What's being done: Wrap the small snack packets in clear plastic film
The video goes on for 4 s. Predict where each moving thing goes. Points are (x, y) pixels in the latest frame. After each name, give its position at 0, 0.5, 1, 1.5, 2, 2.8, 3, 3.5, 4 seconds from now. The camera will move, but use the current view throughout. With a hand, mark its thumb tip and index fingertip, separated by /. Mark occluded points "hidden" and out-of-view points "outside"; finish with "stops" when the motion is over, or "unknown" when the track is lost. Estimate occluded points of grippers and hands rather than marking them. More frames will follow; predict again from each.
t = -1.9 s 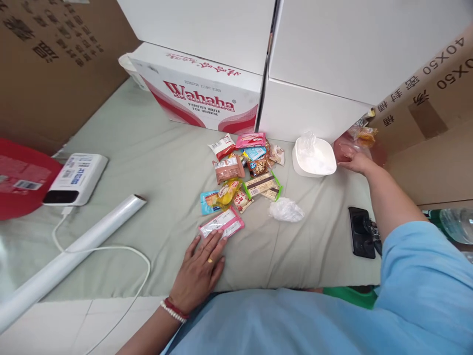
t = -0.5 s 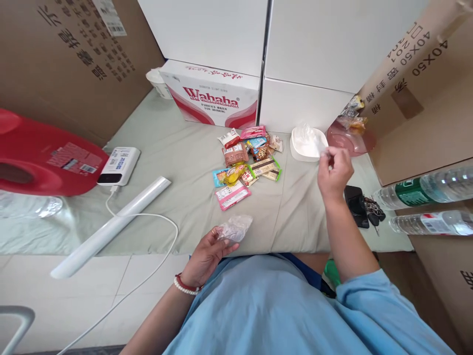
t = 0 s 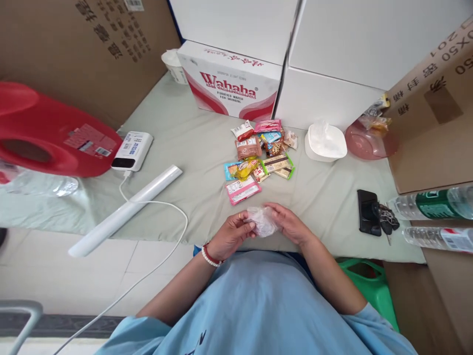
clear plastic film sheet: (262, 221) (263, 218) (285, 208) (277, 207) (274, 207) (271, 200) (269, 201) (276, 211) (274, 209)
left hand: (256, 222)/(255, 220) (249, 214)/(246, 214) (249, 210)/(246, 215) (269, 211)/(260, 212) (268, 222)/(259, 209) (249, 204)/(242, 204) (253, 205)/(246, 206) (249, 216)/(244, 218) (241, 210)/(234, 198)
right hand: (273, 211)/(267, 206) (283, 220)/(281, 223) (291, 208)/(290, 210) (291, 207)/(291, 209) (293, 208)/(294, 210) (296, 210)/(295, 208) (299, 209)/(288, 210) (291, 209)/(294, 183) (298, 220)/(300, 224)

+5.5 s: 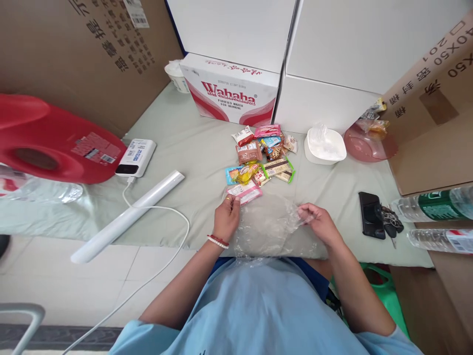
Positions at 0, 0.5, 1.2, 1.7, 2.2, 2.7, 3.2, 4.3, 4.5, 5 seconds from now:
clear plastic film sheet: (268, 225) (285, 219) (287, 220) (287, 220) (287, 220) (287, 220) (287, 220) (278, 220) (278, 221) (279, 205)
green-edged snack packets: (278, 169) (278, 169) (277, 166) (279, 168) (280, 170) (280, 215) (273, 216) (283, 216) stops
left hand: (238, 197)/(238, 206) (261, 219)/(263, 210) (264, 231)/(266, 213) (264, 232)/(266, 214) (264, 231)/(266, 213) (261, 227)/(263, 208) (257, 227)/(259, 208) (233, 256)/(249, 246) (242, 249)/(247, 249) (238, 198)/(235, 199)
right hand: (297, 211)/(296, 215) (310, 208)/(310, 213) (282, 171)/(280, 164) (280, 176)/(281, 162) (280, 179)/(283, 170) (286, 224)/(283, 211) (275, 225)/(271, 210) (315, 260)/(304, 239) (316, 257)/(308, 252) (312, 199)/(309, 199)

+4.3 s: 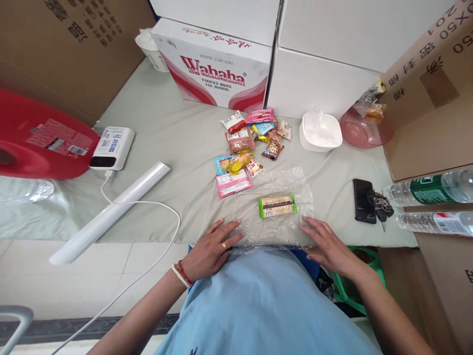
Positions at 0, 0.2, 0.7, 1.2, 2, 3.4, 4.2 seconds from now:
clear plastic film sheet: (272, 211) (272, 212) (273, 196) (277, 196) (277, 205) (286, 206) (270, 201)
left hand: (228, 248)/(244, 237) (236, 240)/(241, 240) (230, 190)/(227, 190) (271, 205)/(275, 200) (252, 213)/(258, 213) (276, 215)/(280, 207) (270, 204)/(267, 192)
right hand: (309, 247)/(298, 228) (310, 244)/(303, 239) (306, 188)/(304, 188) (271, 185)/(270, 174) (280, 217)/(265, 211) (301, 204)/(300, 205) (279, 205)/(275, 207)

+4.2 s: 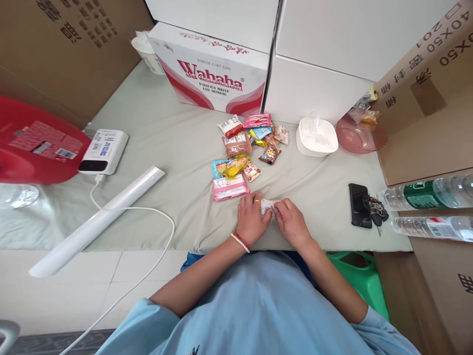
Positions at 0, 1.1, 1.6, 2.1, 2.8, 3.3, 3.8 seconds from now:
clear plastic film sheet: (268, 206) (299, 203) (363, 127) (349, 132) stops
green-edged snack packets: (268, 207) (299, 203) (362, 126) (349, 132) stops
clear plastic film sheet: hidden hidden hidden hidden (307, 175) (274, 208) (261, 212)
left hand: (268, 208)/(264, 197) (262, 226)/(265, 212) (223, 232)/(228, 226) (222, 233)/(228, 226) (241, 223)/(244, 224) (267, 217)/(264, 221) (257, 223)/(255, 225)
right hand: (277, 210)/(272, 212) (307, 205)/(311, 190) (371, 116)/(367, 115) (347, 119)/(346, 120) (317, 173)/(318, 174) (297, 206)/(294, 202) (287, 220)/(287, 218)

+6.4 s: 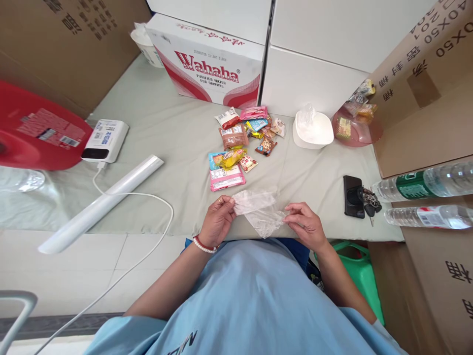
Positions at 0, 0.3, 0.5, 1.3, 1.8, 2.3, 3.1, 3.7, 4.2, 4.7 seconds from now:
clear plastic film sheet: (259, 210) (261, 212) (261, 212) (262, 204) (273, 202) (272, 196) (271, 199) (261, 214) (269, 216) (284, 215)
left hand: (236, 200)/(231, 204) (240, 202)/(236, 206) (242, 203)/(239, 208) (224, 203)/(216, 197) (257, 227)/(259, 223) (253, 216)/(256, 216) (256, 222)/(260, 223) (228, 200)/(223, 204) (263, 217)/(261, 207) (281, 213)/(286, 214)
right hand: (288, 221)/(280, 223) (290, 213)/(283, 209) (272, 209)/(272, 197) (301, 190)/(303, 193) (305, 190)/(304, 191) (316, 191)/(316, 191) (286, 204)/(284, 212) (296, 209)/(298, 215) (284, 215)/(287, 220) (285, 212)/(279, 205)

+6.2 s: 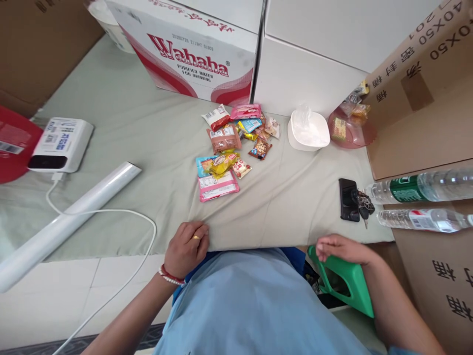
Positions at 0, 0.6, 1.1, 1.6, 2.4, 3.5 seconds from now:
clear plastic film sheet: (305, 120) (301, 116) (308, 120) (312, 102) (267, 225) (266, 227)
left hand: (205, 233)/(211, 230) (204, 233)/(211, 228) (205, 233)/(212, 229) (204, 232)/(209, 229) (260, 221)/(260, 224) (257, 223)/(256, 221)
right hand: (317, 247)/(318, 258) (305, 114)/(306, 104) (310, 115)/(313, 116) (317, 112)/(321, 117) (271, 220)/(272, 222) (271, 228)/(270, 228)

